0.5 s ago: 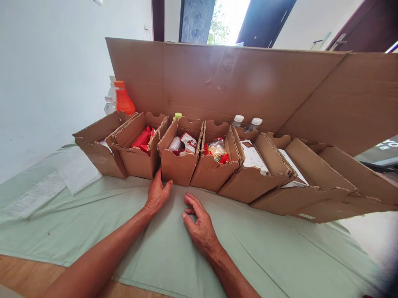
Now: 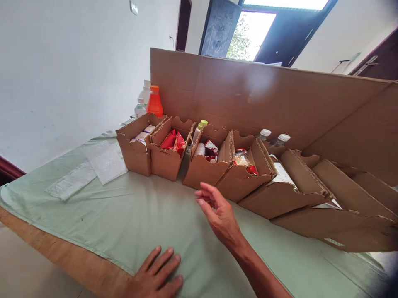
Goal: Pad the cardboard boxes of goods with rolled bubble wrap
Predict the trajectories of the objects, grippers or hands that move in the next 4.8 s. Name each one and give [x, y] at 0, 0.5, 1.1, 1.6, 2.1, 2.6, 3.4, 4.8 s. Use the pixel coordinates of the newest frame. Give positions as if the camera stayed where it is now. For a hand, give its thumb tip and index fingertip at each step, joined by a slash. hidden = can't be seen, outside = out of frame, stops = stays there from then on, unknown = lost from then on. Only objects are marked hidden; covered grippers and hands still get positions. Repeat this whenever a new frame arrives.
cardboard box with red snack bags: [170, 148] [169, 150] [215, 279] [203, 263] outside [256, 225] [275, 227] [267, 223]
small bubble wrap sheet: [107, 163] [107, 163] [107, 163] [107, 163] [107, 163] [107, 163] [107, 163] [170, 249]
left hand: [170, 290]/[181, 277] [152, 287]/[161, 265] [140, 264]/[128, 233] [149, 275]/[146, 250] outside/[188, 268] [210, 234]/[202, 207] [207, 239]/[206, 207] [148, 291]/[163, 289]
right hand: [201, 199]/[197, 185] [175, 161]/[168, 163] outside/[312, 272] outside/[244, 295] outside [289, 271]/[279, 253] [273, 265]/[275, 265] unknown

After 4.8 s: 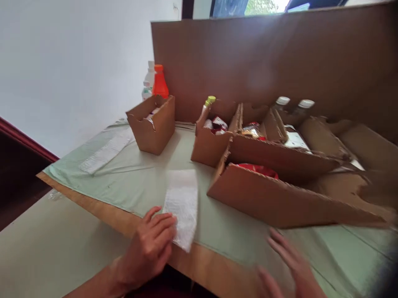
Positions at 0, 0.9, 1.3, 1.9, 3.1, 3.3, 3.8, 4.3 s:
small bubble wrap sheet: [180, 207] [194, 221] [191, 218] [191, 222] [223, 261] [361, 260] [292, 193] hidden
left hand: [165, 233]/[176, 233] [176, 233]/[182, 219] [177, 235]/[181, 218] [180, 223]/[185, 206] [221, 252]/[217, 206] [234, 213]/[244, 173] [244, 186]/[260, 185] [246, 186]/[260, 187]

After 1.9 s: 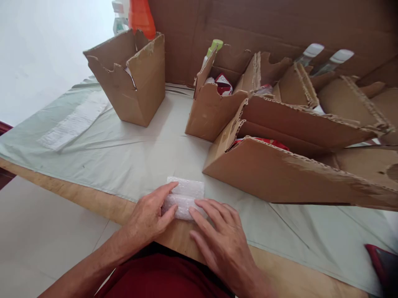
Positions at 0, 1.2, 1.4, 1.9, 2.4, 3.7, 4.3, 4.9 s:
cardboard box with red snack bags: [283, 157] [283, 157] [283, 157] [301, 161] [301, 160] [212, 177] [182, 166] [181, 146]
small bubble wrap sheet: [184, 199] [216, 235] [378, 242] [295, 166] hidden [192, 174] stops
left hand: [172, 202]/[178, 184] [220, 237]/[219, 188] [244, 199]/[277, 147] [258, 163]/[282, 163] [260, 163]/[281, 164] unknown
right hand: [198, 221]/[190, 208] [258, 260]/[253, 240] outside [333, 159]/[337, 167] unknown

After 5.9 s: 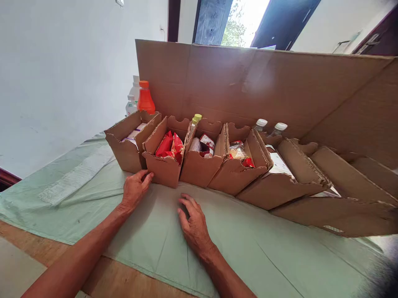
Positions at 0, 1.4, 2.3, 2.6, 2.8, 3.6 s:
cardboard box with white and purple tissue packs: [131, 141] [135, 141] [128, 201] [130, 202] [184, 207] [238, 216]
left hand: [151, 174]/[151, 174] [117, 144]/[123, 140] [58, 158]/[73, 152] [81, 188]/[107, 171] [123, 202]/[145, 185] [186, 207]/[189, 199]
right hand: [181, 210]/[176, 202] [180, 208]/[175, 198] [186, 226]/[178, 215] [154, 288]/[179, 226] [225, 278]/[235, 223] [254, 253]/[256, 239]

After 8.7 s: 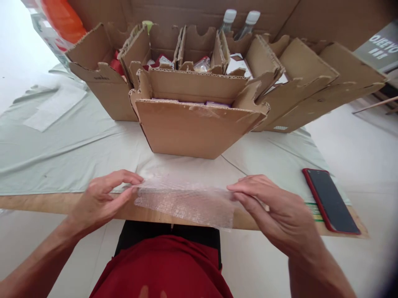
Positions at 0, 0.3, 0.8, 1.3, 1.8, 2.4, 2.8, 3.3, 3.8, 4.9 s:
long bubble wrap sheet: [185, 201] [190, 210] [187, 192] [185, 193] [187, 197] [190, 192] [190, 190] [189, 192] [186, 176] [189, 177]
left hand: [134, 185]/[138, 188] [133, 182]/[133, 184] [143, 179]/[147, 171] [160, 190]/[167, 183] [148, 231]/[165, 208] [148, 188]/[151, 189] [153, 181]/[156, 176] [149, 182]/[147, 186] [150, 172]/[148, 158] [179, 205]/[180, 179]
right hand: [235, 193]/[227, 193] [244, 174]/[240, 175] [232, 172]/[228, 167] [221, 199]/[217, 183] [235, 226]/[221, 219] [236, 193]/[230, 192] [229, 191]/[226, 188] [227, 190]/[228, 192] [223, 170]/[224, 161] [235, 180]/[237, 171]

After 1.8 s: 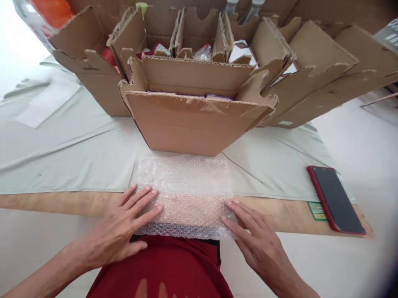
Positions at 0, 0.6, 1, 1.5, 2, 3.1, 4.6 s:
long bubble wrap sheet: [185, 196] [187, 192] [188, 190] [187, 192] [185, 174] [188, 175] [201, 193]
left hand: [145, 231]/[162, 208] [144, 188]/[148, 188] [149, 180]/[152, 174] [146, 181]/[144, 185] [146, 170]/[145, 155] [177, 203]/[178, 177] [148, 179]/[156, 175]
right hand: [234, 225]/[220, 218] [236, 192]/[229, 191] [229, 190]/[226, 187] [227, 189]/[228, 191] [223, 168]/[224, 158] [235, 179]/[237, 169] [259, 177]/[253, 175]

